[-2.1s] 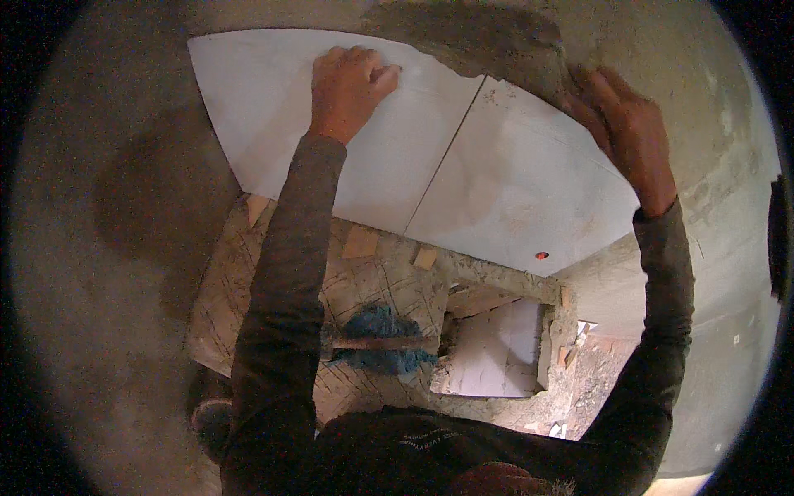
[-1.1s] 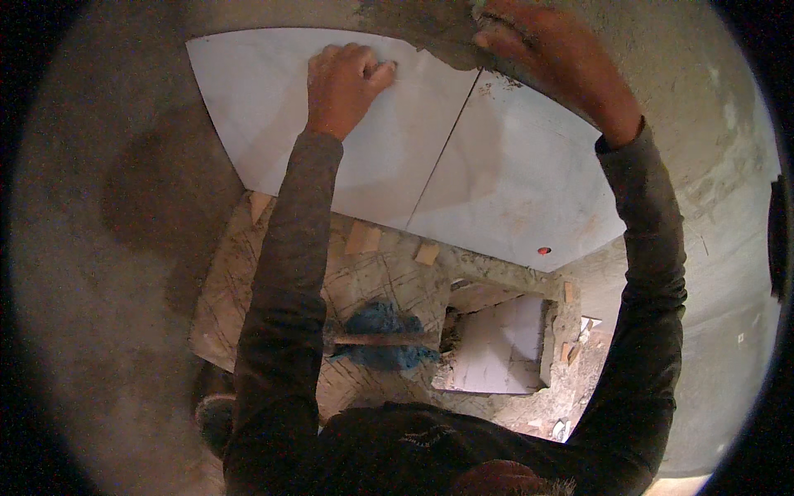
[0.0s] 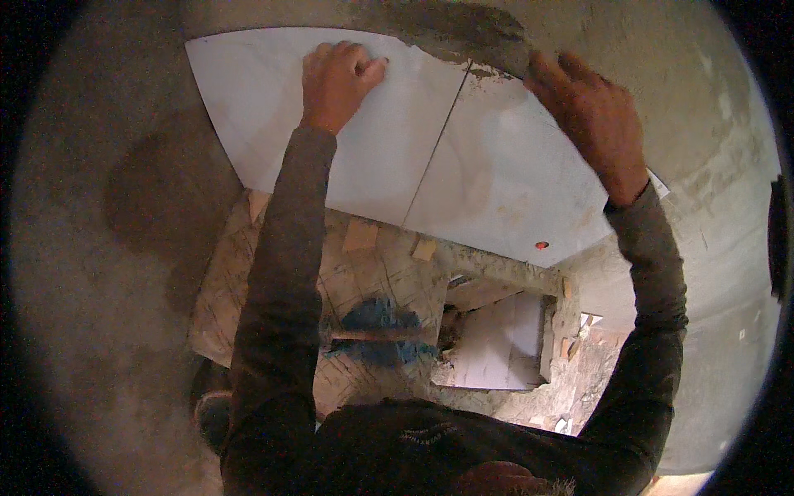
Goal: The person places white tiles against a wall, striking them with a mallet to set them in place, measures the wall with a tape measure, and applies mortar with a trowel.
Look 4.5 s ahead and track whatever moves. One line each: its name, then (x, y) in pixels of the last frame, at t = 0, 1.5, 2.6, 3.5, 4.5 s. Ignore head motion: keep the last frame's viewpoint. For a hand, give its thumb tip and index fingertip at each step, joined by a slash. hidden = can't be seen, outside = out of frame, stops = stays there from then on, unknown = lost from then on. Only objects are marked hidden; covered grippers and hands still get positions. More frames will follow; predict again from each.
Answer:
wooden-handled trowel: (509, 52) (524, 78) (438, 29) (445, 28) (428, 19)
right hand: (540, 95)/(540, 66) (543, 128)/(541, 101) (464, 41)/(470, 22) (470, 41)/(475, 16) (455, 33)/(462, 15)

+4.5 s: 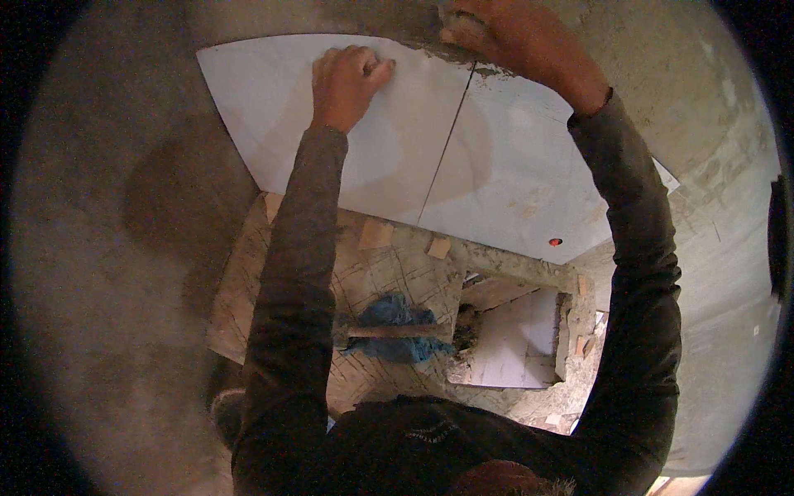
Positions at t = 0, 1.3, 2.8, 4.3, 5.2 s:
wooden-handled trowel: (428, 20) (430, 29) (480, 42) (566, 64) (262, 164)
left hand: (389, 67)/(367, 75) (395, 66)/(373, 69) (390, 66)/(368, 74) (391, 65)/(363, 72) (362, 388)/(365, 380)
right hand: (455, 33)/(461, 14) (461, 45)/(466, 19) (507, 63)/(510, 33) (593, 80)/(597, 70) (299, 150)/(309, 143)

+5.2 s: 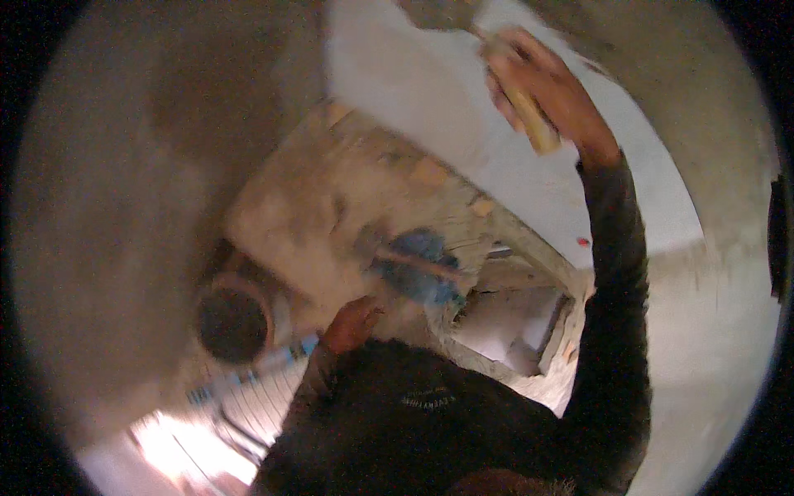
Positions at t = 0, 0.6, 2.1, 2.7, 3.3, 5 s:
wooden-handled trowel: (486, 43) (242, 310) (272, 341) hidden hidden hidden
rubber mallet with wooden handle: (399, 257) (399, 257) (494, 234) (528, 306) (548, 324) (442, 142)
blue rag: (419, 265) (419, 265) (431, 261) (555, 36) (589, 164) hidden
left hand: (377, 309)/(382, 304) (331, 380)/(332, 373) (427, 256)/(405, 238) (551, 51)/(498, 20) (550, 164)/(539, 103) (506, 109)/(443, 59)
right hand: (494, 56)/(485, 57) (276, 315)/(274, 302) (479, 260)/(474, 249) (511, 323)/(508, 317) (530, 336)/(531, 331) (443, 128)/(444, 111)

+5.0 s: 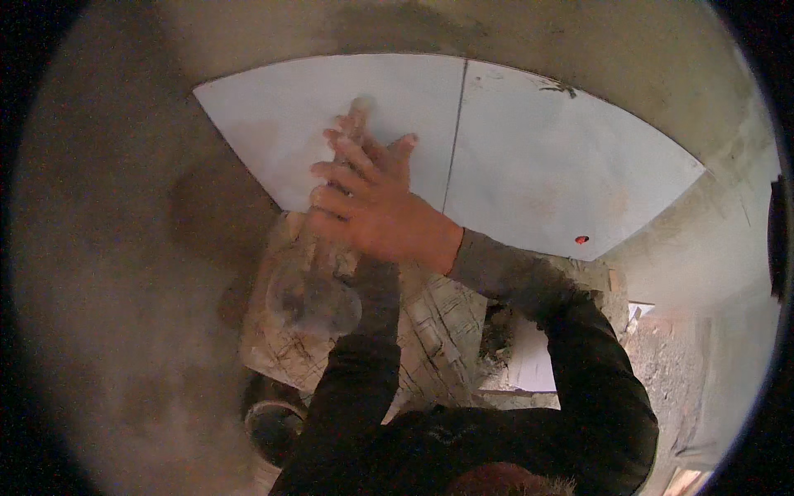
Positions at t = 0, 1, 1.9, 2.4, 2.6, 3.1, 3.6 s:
rubber mallet with wooden handle: (325, 254) (395, 253) (518, 295) (483, 298) (463, 322) (467, 356) (467, 306)
left hand: (416, 157)/(338, 146) (416, 140)/(356, 126) (417, 67)/(392, 45) (420, 66)/(390, 43) (405, 60)/(381, 40) (420, 59)/(395, 40) (410, 65)/(383, 43)
right hand: (333, 233)/(322, 222) (421, 275)/(428, 243) (513, 312)/(509, 306) (482, 324)/(485, 315) (472, 347)/(477, 332) (474, 377)/(481, 365) (476, 335)/(483, 312)

